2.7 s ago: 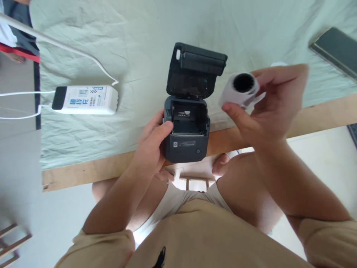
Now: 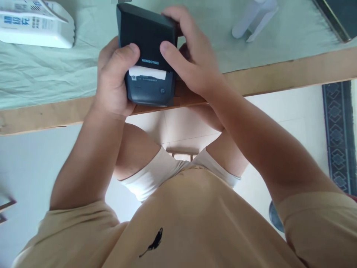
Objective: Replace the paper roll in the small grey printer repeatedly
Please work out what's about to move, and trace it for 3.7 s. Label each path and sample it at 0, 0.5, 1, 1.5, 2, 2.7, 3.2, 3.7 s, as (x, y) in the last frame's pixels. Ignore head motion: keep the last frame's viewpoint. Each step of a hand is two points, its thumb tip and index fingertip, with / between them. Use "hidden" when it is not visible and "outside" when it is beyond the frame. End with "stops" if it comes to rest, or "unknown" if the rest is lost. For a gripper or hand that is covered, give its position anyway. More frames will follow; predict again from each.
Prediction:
small white paper roll with wide black core: hidden hidden hidden hidden hidden (150, 51) (153, 58) outside
right hand: (164, 48)/(157, 16) (161, 45)/(155, 17) (164, 50)/(159, 25) (152, 49)/(158, 29) unknown

